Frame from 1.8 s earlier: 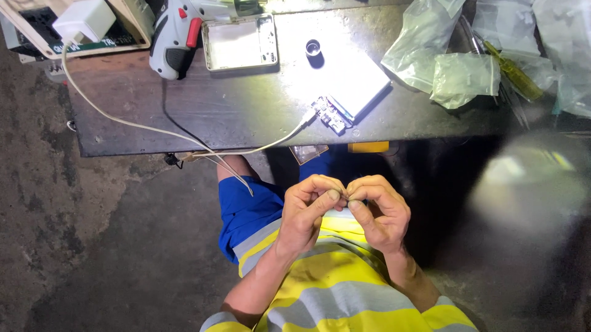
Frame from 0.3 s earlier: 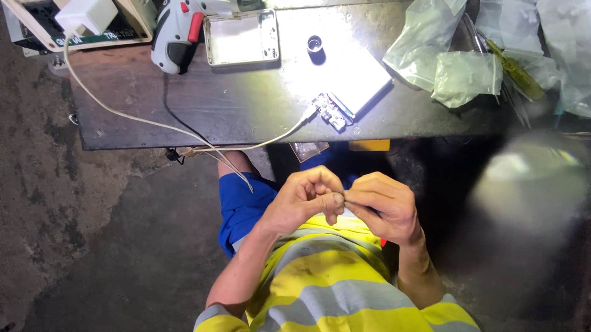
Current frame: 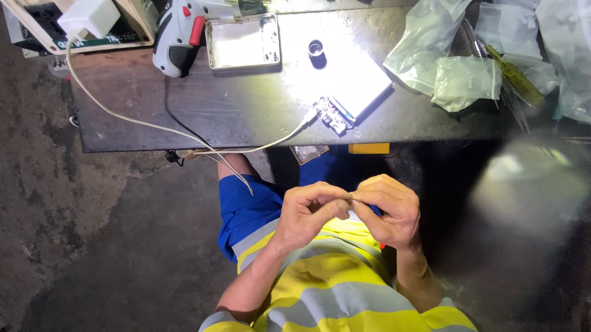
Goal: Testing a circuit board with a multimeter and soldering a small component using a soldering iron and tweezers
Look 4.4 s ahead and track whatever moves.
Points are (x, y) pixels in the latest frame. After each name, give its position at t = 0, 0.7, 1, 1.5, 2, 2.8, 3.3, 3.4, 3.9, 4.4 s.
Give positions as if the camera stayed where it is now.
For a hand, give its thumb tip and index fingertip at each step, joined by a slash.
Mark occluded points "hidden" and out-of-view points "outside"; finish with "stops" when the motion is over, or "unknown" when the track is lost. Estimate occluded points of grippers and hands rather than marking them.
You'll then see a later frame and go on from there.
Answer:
small electronic component with thin leads: (351, 197) (349, 188) (351, 183) (357, 181) (352, 158) (353, 150) (350, 152) (349, 151) hidden hidden
left hand: (348, 206)/(352, 197) (346, 185)/(342, 189) (344, 180)/(347, 188) (354, 175)/(351, 185) (351, 156)/(350, 162) (347, 158)/(349, 153) (344, 157)/(348, 155) (340, 156)/(346, 155) (325, 141)/(311, 133) (334, 133)/(309, 119)
right hand: (350, 200)/(350, 201) (345, 193)/(347, 190) (354, 186)/(353, 183) (356, 188)/(354, 184) (353, 163)/(352, 159) (356, 145)/(357, 140) (357, 149)/(356, 146) (355, 148)/(355, 148) (358, 112)/(361, 119) (353, 113)/(354, 114)

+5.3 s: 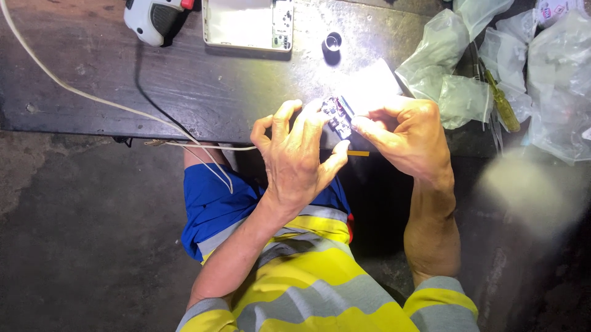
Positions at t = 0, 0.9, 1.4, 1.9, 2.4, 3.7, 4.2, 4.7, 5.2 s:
left hand: (347, 139)/(327, 122) (342, 138)/(325, 125) (341, 138)/(325, 128) (342, 137)/(325, 128) (341, 137)/(325, 128) (340, 135)/(325, 128) (340, 136)/(325, 127) (346, 146)/(330, 118) (353, 143)/(347, 124)
right hand: (359, 119)/(359, 123) (358, 120)/(359, 123) (358, 120)/(357, 122) (357, 120)/(356, 121) (346, 115)/(348, 114) (352, 115)/(353, 113) (353, 119)/(353, 119) (357, 120)/(356, 125) (370, 129)/(373, 125)

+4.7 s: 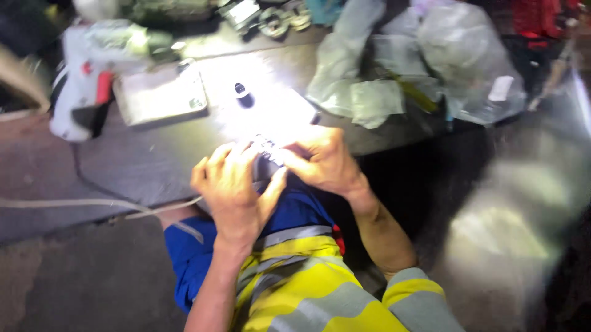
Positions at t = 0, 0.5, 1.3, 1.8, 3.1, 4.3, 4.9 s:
small electronic component with thin leads: hidden hidden (308, 215) (306, 221) hidden hidden (294, 210)
metal tweezers: (417, 115) (417, 115) (417, 115) hidden hidden (350, 190) (318, 174)
left hand: (283, 171)/(257, 153) (281, 169)/(267, 156) (305, 216)/(305, 217) (299, 219)/(299, 225) (297, 212)/(294, 210) (287, 203)/(287, 202) (287, 206)/(288, 208)
right hand: (278, 149)/(278, 153) (292, 153)/(294, 148) (311, 219)/(312, 217) (310, 223)/(309, 219) (415, 119)/(416, 110) (328, 206)/(334, 188) (307, 193)/(304, 170)

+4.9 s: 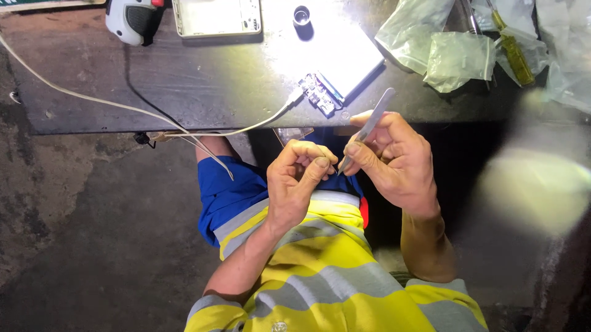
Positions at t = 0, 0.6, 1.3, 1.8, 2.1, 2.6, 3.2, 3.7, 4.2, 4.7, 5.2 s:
small electronic component with thin leads: (331, 163) (327, 156) (326, 155) (328, 157) (327, 155) (330, 144) (322, 122) (318, 128) (321, 124) (323, 128) (325, 130)
metal tweezers: (367, 130) (355, 131) (360, 129) (361, 129) (365, 130) (384, 145) (365, 137) (380, 148) (382, 150) (383, 154) (385, 157)
left hand: (325, 157)/(326, 160) (321, 154)/(319, 154) (320, 153)/(318, 150) (323, 154)/(322, 153) (322, 155)/(324, 152) (323, 142)/(322, 140) (318, 135)/(316, 131) (309, 128)/(309, 125) (313, 127)/(317, 123) (316, 129)/(320, 126) (320, 131)/(322, 128)
right hand: (349, 148)/(352, 122) (344, 147)/(344, 129) (352, 138)/(351, 125) (354, 138)/(354, 129) (355, 142)/(356, 131) (355, 149)/(374, 142) (340, 136)/(361, 137) (359, 146)/(381, 149) (360, 147)/(380, 148) (355, 151)/(378, 154) (354, 154)/(376, 157)

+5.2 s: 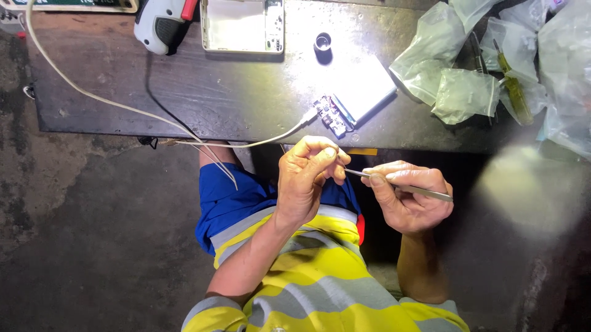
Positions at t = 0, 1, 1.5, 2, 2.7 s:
metal tweezers: (398, 184) (398, 184) (401, 182) (400, 172) (406, 159)
right hand: (364, 177)/(386, 181) (367, 176)/(387, 182) (367, 173)/(387, 179) (372, 168)/(394, 168) (377, 159)/(399, 146)

